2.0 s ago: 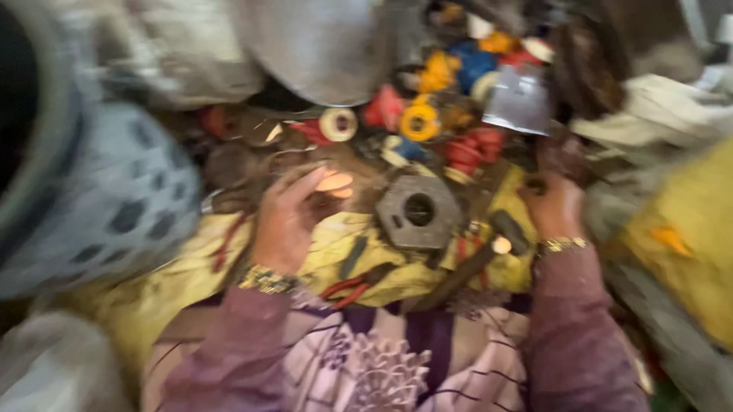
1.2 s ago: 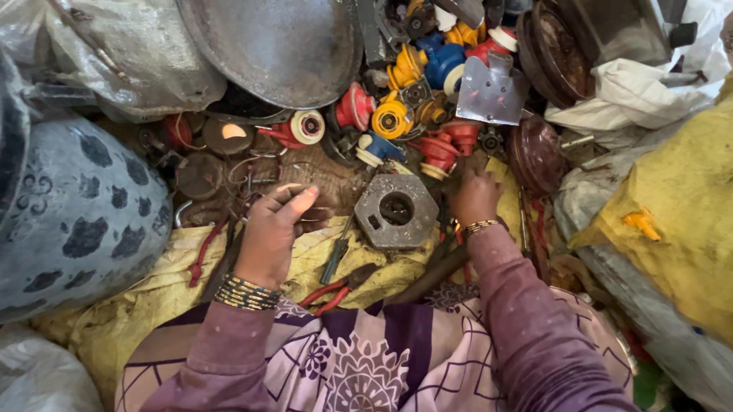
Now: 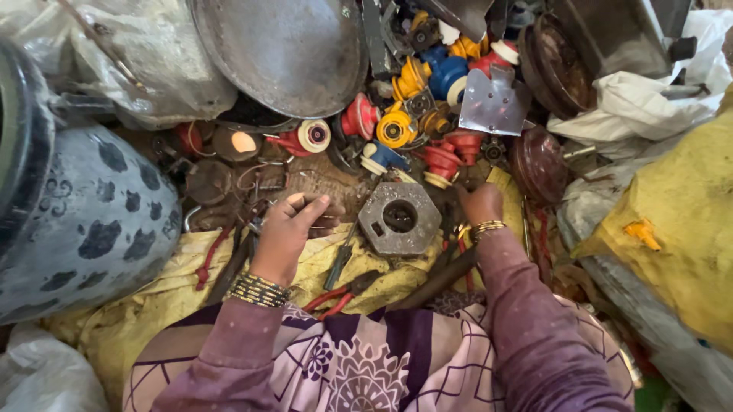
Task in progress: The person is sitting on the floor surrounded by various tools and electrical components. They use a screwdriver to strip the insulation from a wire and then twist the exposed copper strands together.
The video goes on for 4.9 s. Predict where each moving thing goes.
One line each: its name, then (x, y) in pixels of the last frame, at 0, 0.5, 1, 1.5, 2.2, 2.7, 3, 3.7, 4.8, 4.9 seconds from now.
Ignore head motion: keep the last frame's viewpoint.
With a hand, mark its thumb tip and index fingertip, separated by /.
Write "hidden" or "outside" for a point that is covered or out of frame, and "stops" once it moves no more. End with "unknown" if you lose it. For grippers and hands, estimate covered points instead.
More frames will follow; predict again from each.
electrical component with white cylinders and trailing wires: (253, 211) (253, 211) (253, 211) (253, 211) (253, 211) (253, 211) (253, 200) (266, 199) (297, 203) (293, 203)
left hand: (322, 201)/(330, 207) (324, 198)/(331, 205) (326, 200)/(331, 206) (308, 177)/(309, 186) (238, 154)/(222, 140) (222, 207)/(202, 202) (254, 193)/(230, 191) (241, 177)/(265, 162) (262, 163)/(299, 155) (257, 167)/(297, 160)
right hand: (456, 188)/(465, 190) (456, 190)/(447, 171) (453, 188)/(447, 175) (508, 180)/(500, 178) (466, 197)/(458, 198) (473, 195)/(465, 198) (469, 200)/(461, 204) (478, 224)/(486, 220) (471, 217)/(481, 211) (493, 206)/(504, 196)

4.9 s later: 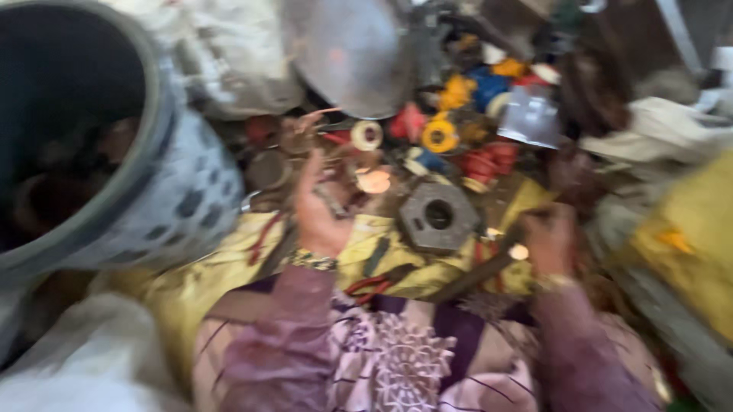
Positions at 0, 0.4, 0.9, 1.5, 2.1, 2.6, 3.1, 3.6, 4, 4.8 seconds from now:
electrical component with white cylinders and trailing wires: (341, 187) (341, 191) (343, 199) (327, 186) (337, 201) (332, 202) (338, 201) (348, 207) (349, 208) (339, 207)
screwdriver with yellow shaft and dark handle: hidden (431, 264) (394, 271) (417, 251) (417, 249) (409, 252) (409, 254) (406, 271) (413, 277) (404, 266)
left hand: (312, 154)/(347, 151) (317, 159)/(351, 160) (303, 161)/(358, 161) (307, 168)/(321, 167) (328, 178)/(342, 178) (317, 176)/(344, 170) (318, 171)/(346, 177) (334, 179)/(360, 184) (337, 180)/(357, 184) (323, 172)/(337, 181)
right hand: (524, 215)/(536, 207) (423, 272)/(425, 231) (402, 297)/(390, 258) (420, 277)/(418, 239) (419, 274)/(418, 236) (415, 279)/(411, 240) (412, 279)/(409, 241) (406, 293)/(407, 253) (417, 292)/(407, 256) (406, 287)/(398, 253)

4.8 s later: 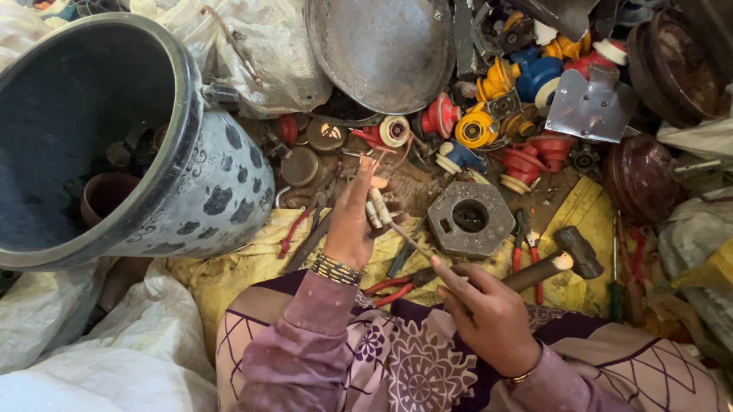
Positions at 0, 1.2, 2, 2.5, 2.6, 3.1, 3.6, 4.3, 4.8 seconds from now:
electrical component with white cylinders and trailing wires: (377, 208) (371, 235) (371, 211) (365, 225) (365, 226) (360, 218) (336, 215) (360, 223) (360, 232)
screwdriver with yellow shaft and dark handle: (443, 272) (422, 308) (420, 297) (432, 295) (433, 294) (420, 287) (440, 275) (429, 286) (430, 294)
left hand: (362, 172)/(377, 180) (369, 206)/(369, 215) (345, 177)/(391, 170) (366, 193)/(366, 204) (364, 191)/(364, 202) (351, 183)/(353, 195) (307, 175)/(351, 186) (336, 193)/(393, 186) (349, 228)/(402, 213)
right hand: (444, 295)/(436, 259) (425, 334)/(415, 286) (448, 314)/(414, 292) (453, 304)/(427, 289) (451, 305)/(427, 288) (438, 311)/(429, 280) (461, 309)/(450, 271) (450, 316)/(437, 277) (449, 319)/(433, 282)

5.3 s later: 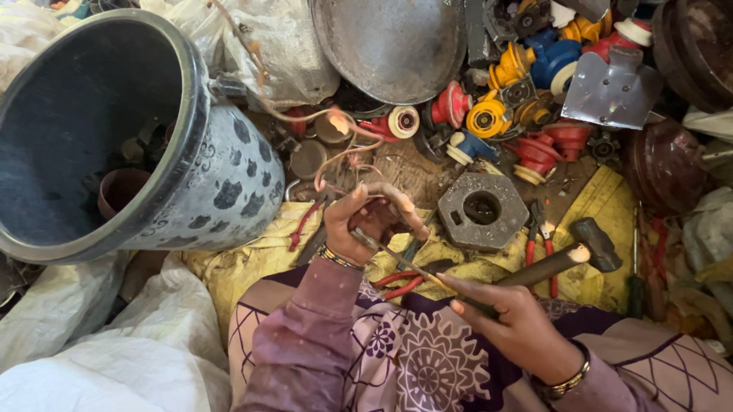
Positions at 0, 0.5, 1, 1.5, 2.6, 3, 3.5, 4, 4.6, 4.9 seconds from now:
electrical component with white cylinders and trailing wires: (374, 223) (385, 225) (408, 230) (368, 217) (409, 217) (490, 253) (454, 230) (381, 199) (384, 200) (393, 206)
screwdriver with yellow shaft and dark handle: (438, 283) (434, 284) (443, 284) (437, 290) (507, 245) (550, 230) (540, 233) (427, 267) stops
left hand: (356, 187)/(401, 203) (374, 181)/(413, 206) (389, 182)/(435, 202) (325, 177)/(404, 181) (335, 180)/(412, 197) (406, 198)/(500, 203) (418, 195)/(483, 207) (329, 175)/(401, 166) (335, 179)/(401, 168) (341, 185)/(410, 173)
right hand: (455, 310)/(444, 278) (446, 317)/(438, 279) (441, 306)/(439, 271) (453, 319)/(442, 278) (475, 276)/(481, 261) (508, 265)/(523, 247) (512, 259)/(527, 235) (453, 309)/(437, 260) (455, 307)/(437, 258) (461, 309)/(438, 258)

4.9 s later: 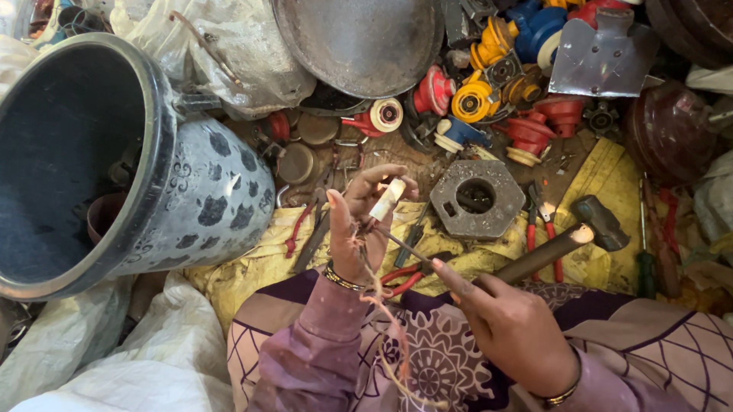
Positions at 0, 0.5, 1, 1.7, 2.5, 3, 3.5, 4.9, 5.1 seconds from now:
electrical component with white cylinders and trailing wires: (381, 206) (339, 188) (331, 175) (348, 161) (355, 178) (365, 182) (369, 185) (372, 189) (374, 191)
screwdriver with yellow shaft and dark handle: (428, 263) (483, 288) hidden hidden hidden hidden hidden hidden hidden
green-handled screwdriver: (644, 251) (644, 251) (644, 251) (675, 235) (463, 273) (458, 275) (458, 277) (460, 282) (458, 283)
left hand: (324, 191)/(396, 170) (279, 179)/(346, 151) (287, 170)/(331, 145) (297, 154)/(349, 139) (284, 161)/(367, 134) (291, 169)/(379, 145) (299, 169)/(384, 148) (305, 173)/(387, 152) (313, 174)/(388, 158)
right hand: (462, 305)/(434, 255) (464, 290)/(458, 243) (495, 267)/(499, 240) (674, 255)/(697, 251) (477, 298)/(478, 255) (470, 300)/(460, 265) (470, 301)/(460, 268) (476, 302)/(458, 273) (474, 304)/(457, 275)

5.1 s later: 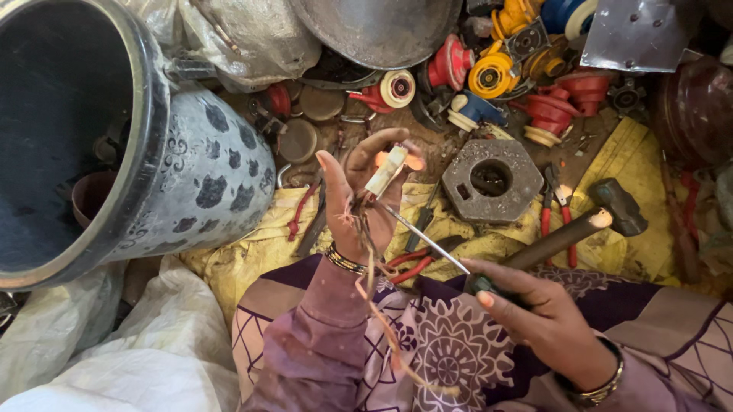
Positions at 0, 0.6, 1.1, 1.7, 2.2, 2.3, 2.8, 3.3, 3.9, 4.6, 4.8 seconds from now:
electrical component with white cylinders and trailing wires: (384, 176) (390, 185) (389, 185) (368, 172) (488, 247) (509, 227) (509, 217) (487, 225) (502, 203) (494, 219) (494, 214)
green-handled screwdriver: (468, 274) (459, 275) (467, 272) (497, 246) (560, 202) stops
left hand: (314, 156)/(400, 138) (328, 170)/(379, 138) (326, 169)/(350, 107) (327, 140)/(371, 120) (464, 183)/(505, 186) (460, 182)/(511, 193) (490, 225)/(496, 203) (479, 220)/(480, 202) (486, 217)/(492, 203) (486, 227)/(499, 213) (486, 228)/(501, 218)
right hand: (487, 297)/(468, 265) (470, 306)/(461, 267) (480, 299)/(472, 263) (497, 274)/(498, 244) (500, 246)/(501, 224) (519, 234)/(518, 221) (524, 231)/(531, 212) (502, 241)/(507, 222) (518, 221)/(512, 215) (511, 230)/(506, 219) (519, 223)/(505, 216)

